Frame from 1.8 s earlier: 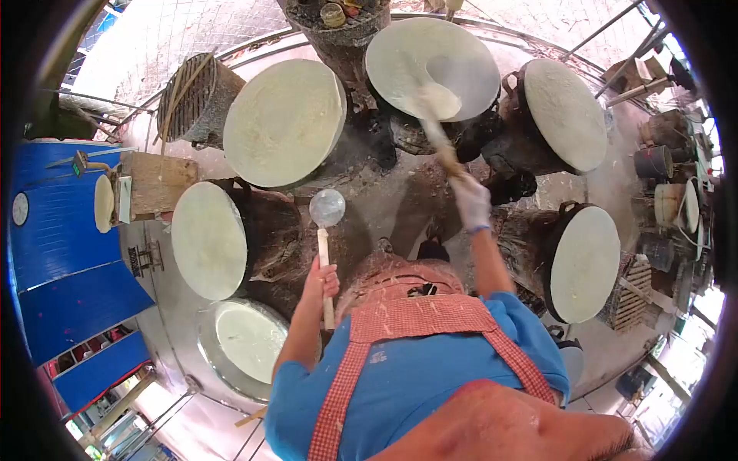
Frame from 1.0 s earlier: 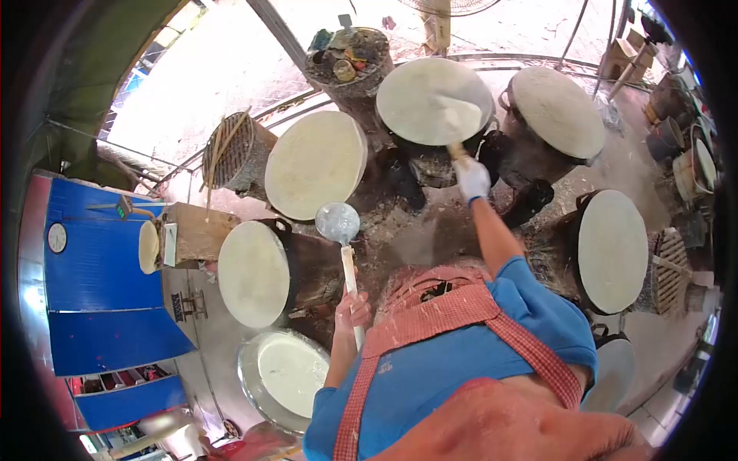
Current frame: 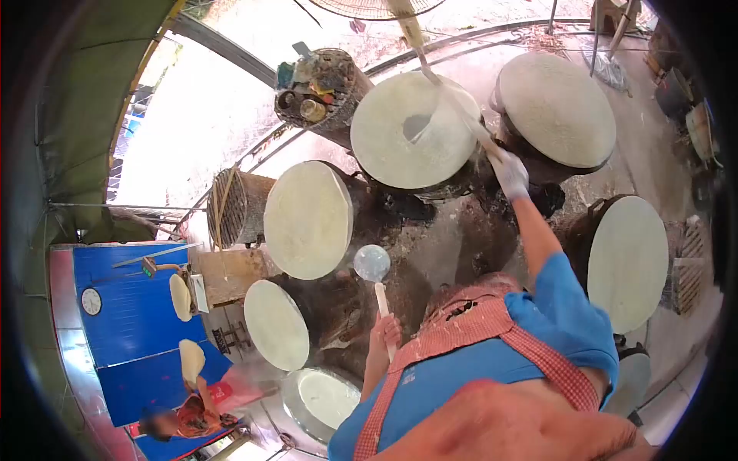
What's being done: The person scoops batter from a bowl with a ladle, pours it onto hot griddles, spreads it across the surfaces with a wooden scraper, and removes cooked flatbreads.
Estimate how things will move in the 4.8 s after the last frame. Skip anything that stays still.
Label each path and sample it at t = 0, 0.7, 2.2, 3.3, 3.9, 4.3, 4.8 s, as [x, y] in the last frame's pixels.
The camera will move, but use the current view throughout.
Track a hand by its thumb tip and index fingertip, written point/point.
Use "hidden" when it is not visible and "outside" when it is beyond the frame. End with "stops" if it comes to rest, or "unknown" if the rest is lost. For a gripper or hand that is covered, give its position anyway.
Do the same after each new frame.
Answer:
metal ladle with wooden handle: [381, 294] [360, 299] [364, 285] [363, 423] outside outside [482, 436]
long wooden scraper: [466, 118] [435, 166] [388, 215] [360, 412] [230, 455] [335, 435] [512, 434]
left hand: [383, 314]/[383, 326] [360, 309]/[358, 322] [362, 286]/[371, 280] [365, 422]/[367, 423] outside outside [476, 437]/[485, 437]
right hand: [490, 159]/[492, 152] [459, 207]/[458, 202] [448, 259]/[451, 242] [370, 411]/[371, 401] [285, 456]/[281, 449] [369, 445]/[377, 434] outside/[515, 458]

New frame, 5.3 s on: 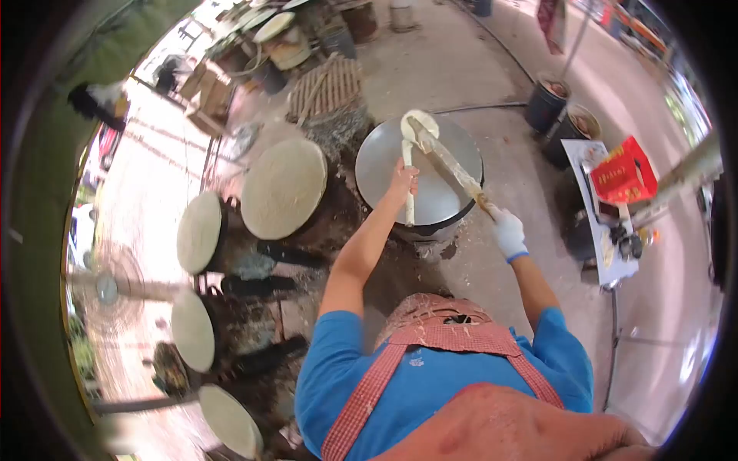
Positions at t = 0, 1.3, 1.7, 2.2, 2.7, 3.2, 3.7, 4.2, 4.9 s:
metal ladle with wooden handle: [408, 159] [345, 233] [348, 233] [346, 283] [347, 309] [350, 322] [351, 334] [334, 335] [315, 342]
long wooden scraper: [457, 171] [428, 168] [418, 163] [427, 163] [410, 135] [393, 153] [398, 179] [438, 228] [457, 215]
left hand: [416, 174]/[411, 165] [348, 253]/[341, 228] [353, 257]/[339, 234] [361, 301]/[345, 290] [360, 321]/[352, 316] [361, 329]/[354, 326] [360, 341]/[353, 339] [338, 344]/[337, 343] [318, 366]/[321, 375]
right hand: [495, 221]/[494, 208] [449, 200]/[447, 199] [449, 188]/[446, 192] [464, 172]/[460, 173] [450, 152]/[448, 156] [446, 155]/[441, 155] [451, 165]/[447, 167] [466, 275]/[468, 267] [464, 253]/[468, 249]

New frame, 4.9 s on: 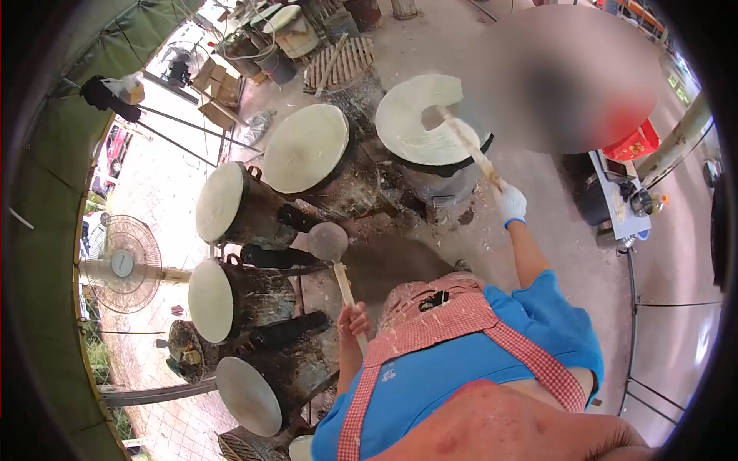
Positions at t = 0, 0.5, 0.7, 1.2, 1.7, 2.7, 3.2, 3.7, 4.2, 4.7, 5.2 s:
metal ladle with wooden handle: [343, 279] [365, 259] [368, 257] [387, 244] [354, 270] [396, 161] [362, 208] [332, 261] [319, 276] [322, 264] [328, 282]
long wooden scraper: [473, 150] [461, 137] [486, 133] [467, 89] [468, 140] [485, 138] [409, 155] [371, 152] [390, 138] [339, 184] [293, 200]
left hand: [346, 305]/[350, 316] [362, 283]/[363, 291] [367, 278]/[365, 290] [387, 263]/[381, 273] [359, 281]/[358, 290] [405, 161]/[397, 162] [361, 211]/[364, 210] [331, 264]/[335, 256] [318, 279]/[322, 271] [321, 267]/[323, 260] [329, 288]/[333, 282]
right hand: [484, 185]/[486, 183] [475, 171]/[479, 168] [498, 166]/[500, 165] [487, 111]/[490, 113] [478, 169]/[477, 165] [513, 180]/[514, 173] [454, 196]/[453, 182] [406, 162]/[407, 149] [421, 156]/[430, 152] [384, 176]/[378, 163] [319, 153]/[316, 151]

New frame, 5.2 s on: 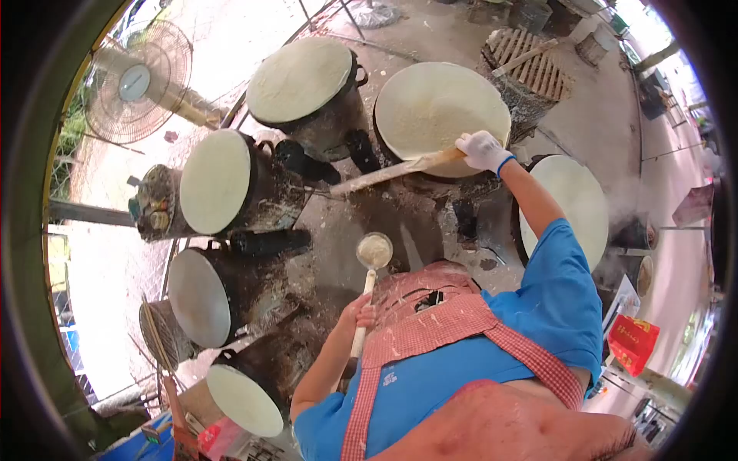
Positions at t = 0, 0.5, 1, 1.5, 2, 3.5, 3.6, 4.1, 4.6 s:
metal ladle with wooden handle: [369, 286] [370, 242] [372, 229] [345, 270] [329, 396] outside outside outside [203, 348]
long wooden scraper: [398, 171] hidden hidden hidden [279, 343] outside outside [284, 441] [207, 257]
round thin flatbread: [442, 115] [470, 29] [526, 59] [483, 56] stops
left hand: [366, 292]/[375, 290] [366, 253]/[377, 248] [371, 236]/[376, 236] [342, 265]/[347, 259] [332, 395]/[333, 394] outside outside outside [208, 348]/[207, 346]
right hand: [468, 155]/[466, 148] [508, 3]/[508, 6] [534, 88]/[535, 90] [433, 71]/[432, 69] [283, 304]/[281, 297] outside outside [286, 411]/[289, 402] [237, 237]/[242, 227]

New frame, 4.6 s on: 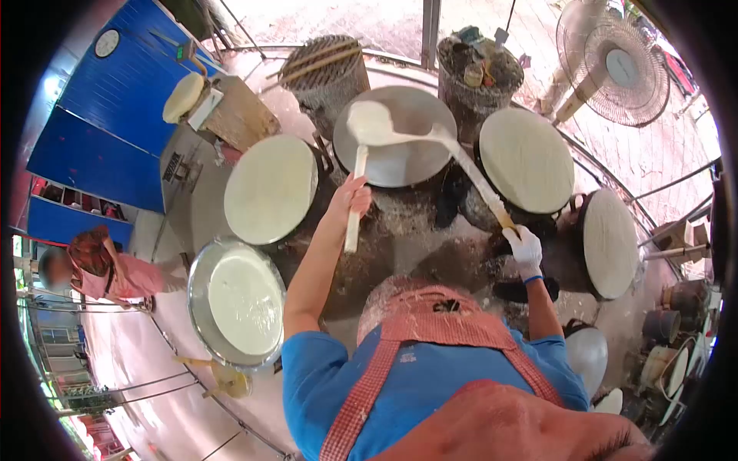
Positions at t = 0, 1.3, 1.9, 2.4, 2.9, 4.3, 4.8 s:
metal ladle with wooden handle: [360, 168] [320, 200] [322, 214] [329, 242] [329, 262] [301, 309] [309, 306]
long wooden scraper: [476, 179] [394, 121] [399, 123] [400, 126] [406, 121] [422, 188] [404, 177]
left hand: [362, 178]/[363, 173] [325, 219]/[316, 197] [332, 232]/[318, 214] [345, 262]/[332, 250] [346, 280]/[332, 267] [304, 324]/[304, 316] [313, 323]/[314, 312]
right hand: [507, 230]/[512, 229] [412, 152]/[416, 148] [425, 146]/[422, 145] [441, 135]/[438, 140] [432, 131]/[429, 131] [432, 236]/[436, 230] [411, 206]/[416, 205]

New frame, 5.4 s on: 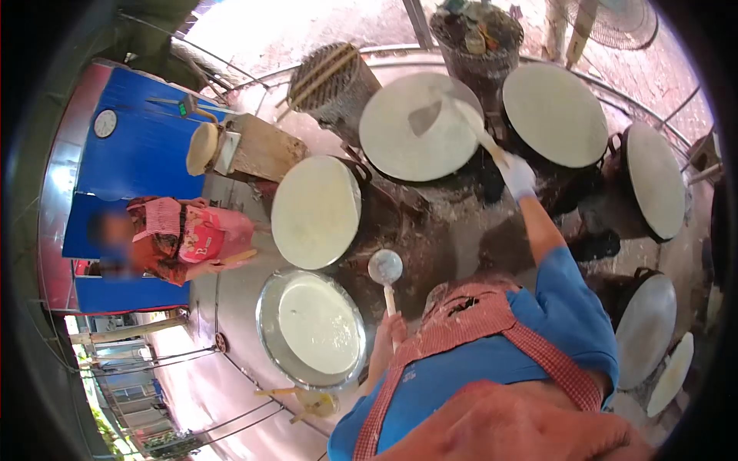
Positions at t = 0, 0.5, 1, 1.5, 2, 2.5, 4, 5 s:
metal ladle with wooden handle: [390, 297] [408, 278] [385, 289] [378, 265] [395, 175] [395, 226] [251, 396] [398, 327]
long wooden scraper: [479, 133] [456, 82] [446, 142] [440, 127] [468, 157] [440, 155] [282, 350] [464, 332]
left hand: [397, 312]/[392, 316] [411, 297]/[410, 307] [389, 303]/[385, 315] [380, 272]/[378, 285] [403, 173]/[397, 176] [394, 230]/[401, 223] [250, 392]/[255, 399] [391, 326]/[406, 334]
right hand: [494, 165]/[495, 160] [471, 100]/[476, 105] [465, 177]/[466, 170] [478, 146]/[479, 142] [491, 181]/[495, 175] [494, 203]/[492, 190] [321, 357]/[319, 344] [487, 368]/[493, 358]

